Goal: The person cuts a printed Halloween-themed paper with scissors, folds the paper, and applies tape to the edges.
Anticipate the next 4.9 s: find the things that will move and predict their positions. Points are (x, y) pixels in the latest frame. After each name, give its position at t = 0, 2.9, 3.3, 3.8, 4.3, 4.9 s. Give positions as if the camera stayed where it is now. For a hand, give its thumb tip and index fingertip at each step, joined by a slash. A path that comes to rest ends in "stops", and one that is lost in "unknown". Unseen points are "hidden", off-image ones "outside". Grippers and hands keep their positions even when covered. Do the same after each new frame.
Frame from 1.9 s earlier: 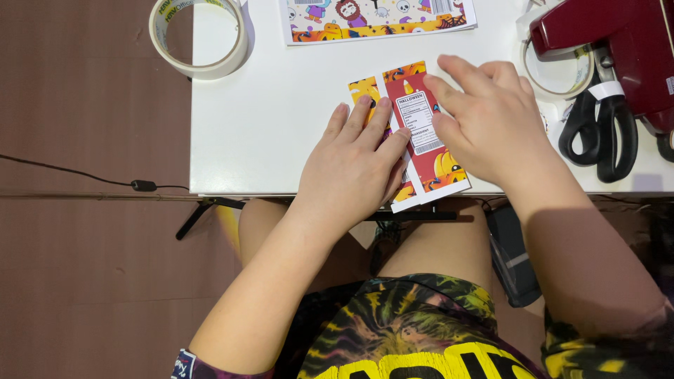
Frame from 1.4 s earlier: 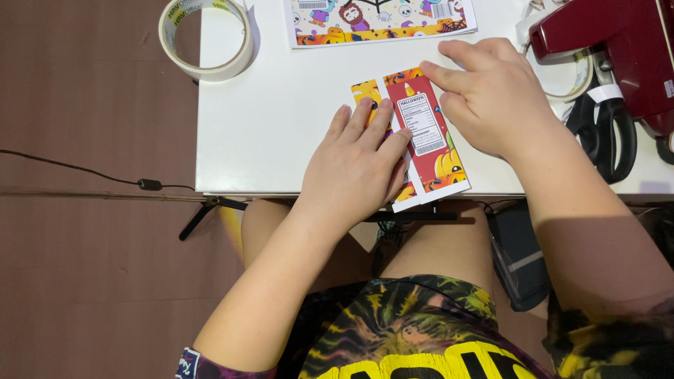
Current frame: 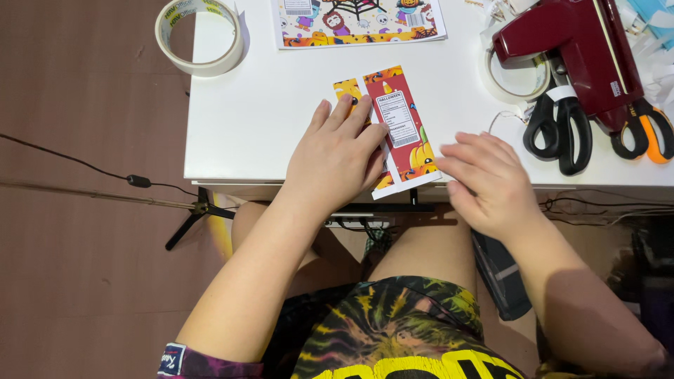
red Halloween printed paper: (388, 132) (396, 122) (429, 130) (464, 189) (428, 201) (347, 180)
orange and black scissors: (635, 116) (654, 200) (607, 196) (564, 142) (575, 97) (486, 134)
left hand: (382, 153)/(382, 130) (411, 177)/(448, 132) (411, 101)/(409, 103) (473, 258)/(442, 192) (430, 364)/(476, 274) (410, 245)/(430, 244)
right hand: (446, 182)/(435, 162) outside (547, 238)/(542, 200) (475, 189)/(506, 145) (468, 157)/(489, 95) (425, 171)/(457, 118)

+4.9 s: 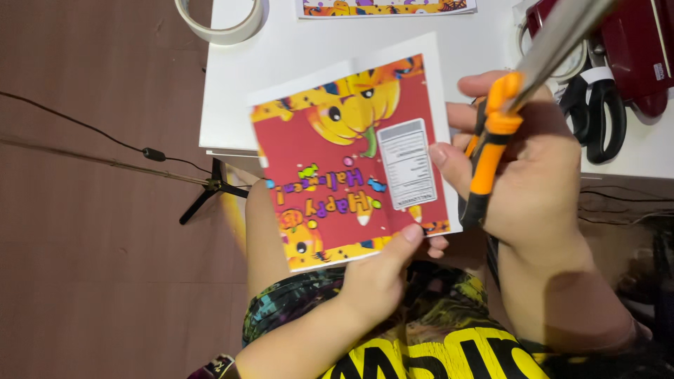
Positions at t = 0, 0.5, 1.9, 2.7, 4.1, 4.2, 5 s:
red Halloween printed paper: (353, 158) (323, 135) (342, 131) (346, 135) (358, 144) (359, 143) (355, 147)
orange and black scissors: (503, 111) (441, 230) (429, 237) (431, 238) (440, 238) (440, 236) (437, 232)
left hand: (414, 229)/(435, 230) (393, 180)/(414, 177) (401, 202)/(402, 212) (402, 207)/(403, 183) (411, 209)/(414, 186) (411, 209)/(414, 186) (409, 207)/(423, 188)
right hand: (435, 151)/(473, 94) (425, 290)/(419, 221) (417, 302)/(408, 239) (420, 308)/(407, 251) (414, 290)/(415, 240) (412, 287)/(417, 229) (411, 274)/(411, 243)

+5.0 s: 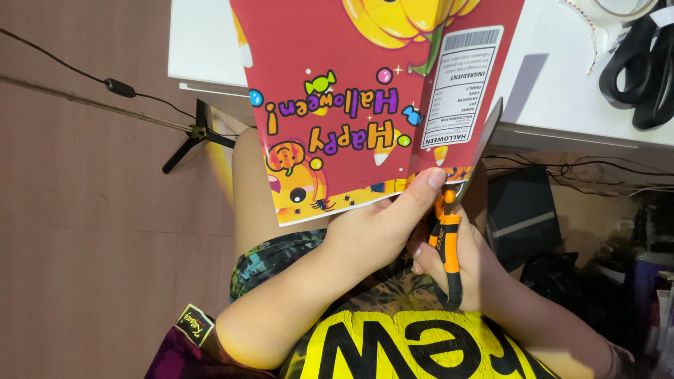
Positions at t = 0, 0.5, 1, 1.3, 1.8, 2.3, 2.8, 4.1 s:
red Halloween printed paper: (371, 89) (372, 92) (389, 96) (410, 107) (413, 111) (420, 117) (425, 116) (429, 120)
orange and black scissors: (451, 200) (449, 199) (456, 204) (471, 217) (473, 221) (472, 225) (467, 228) (460, 231)
left hand: (436, 172)/(451, 148) (436, 173)/(450, 152) (438, 178)/(448, 154) (445, 200)/(445, 153) (447, 203)/(447, 171) (450, 211)/(454, 173) (453, 219)/(463, 272) (445, 214)/(451, 178)
right hand: (417, 245)/(420, 210) (414, 236)/(419, 209) (413, 260)/(419, 191) (416, 244)/(424, 182) (417, 236)/(424, 183) (415, 232)/(418, 188) (414, 225)/(412, 190) (419, 223)/(409, 204)

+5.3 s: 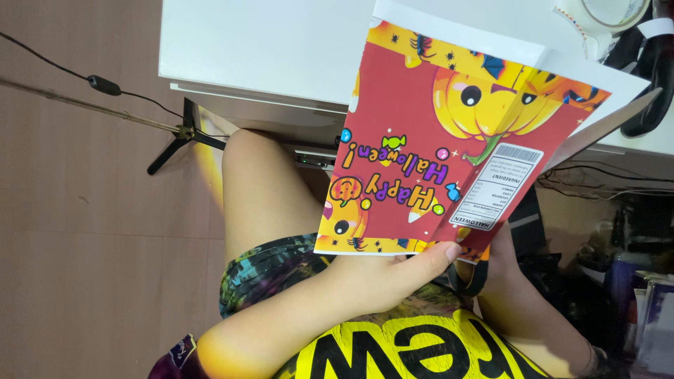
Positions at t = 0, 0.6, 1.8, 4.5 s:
red Halloween printed paper: (458, 147) (459, 148) (461, 158) (467, 170)
left hand: (452, 246)/(459, 204) (455, 249)/(472, 196) (452, 258)/(454, 206) (397, 259)/(392, 249)
right hand: (431, 222)/(429, 194) (435, 228)/(436, 198) (435, 237)/(442, 199) (576, 209)/(656, 83)

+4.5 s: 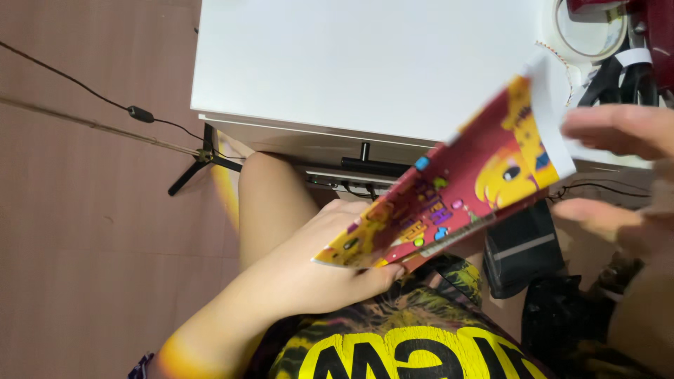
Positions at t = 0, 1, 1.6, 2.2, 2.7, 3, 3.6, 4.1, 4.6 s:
red Halloween printed paper: (458, 184) (487, 51) (461, 49) (460, 57) (461, 62) (473, 68) (465, 68) (502, 47) (426, 61)
left hand: (398, 263)/(394, 255) (452, 107)/(458, 59) (446, 116)/(460, 44) (442, 107)/(459, 64) (444, 107)/(459, 67) (473, 142)/(469, 49) (461, 140)/(441, 80) (432, 89)/(442, 58) (400, 114)/(396, 112)
right hand: (564, 220)/(614, 108) (501, 129)/(495, 141) (477, 108)/(480, 73) (493, 34)/(495, 9) (490, 176)/(480, 176) (574, 90)/(571, 84) (449, 104)/(468, 65) (521, 104)/(540, 55) (508, 93)/(495, 67)

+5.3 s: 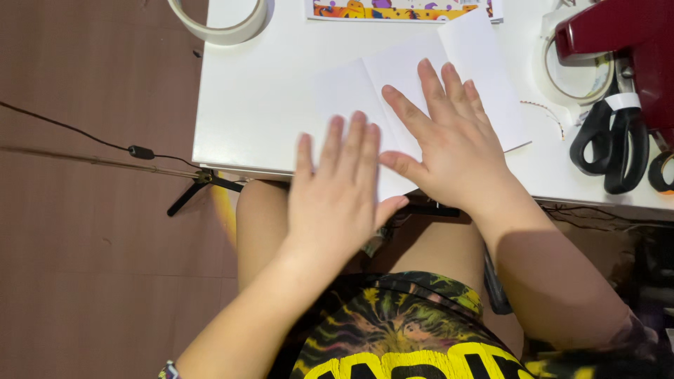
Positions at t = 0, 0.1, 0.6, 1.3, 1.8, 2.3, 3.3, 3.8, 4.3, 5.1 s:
red Halloween printed paper: (419, 111) (417, 111) (425, 111) (425, 111) (425, 111) (424, 96) stops
white tape roll: (218, 12) (218, 12) (325, 42) (499, 90) (567, 88) (560, 121) (522, 121) (516, 121) (545, 100) (555, 92)
left hand: (405, 198)/(371, 124) (387, 180)/(338, 102) (239, 25)/(229, 9) (466, 128)/(437, 83) (447, 133)/(443, 123) (408, 180)/(411, 144) (392, 168)/(406, 160) (392, 169)/(418, 158) (399, 166)/(424, 155) (391, 164)/(422, 156)
right hand: (380, 157)/(387, 89) (373, 161)/(381, 86) (372, 184)/(376, 95) (492, 150)/(484, 57) (483, 110)/(489, 98) (467, 142)/(479, 129) (443, 150)/(449, 137) (442, 149)/(446, 136) (478, 131)/(475, 121) (490, 125)/(493, 110)

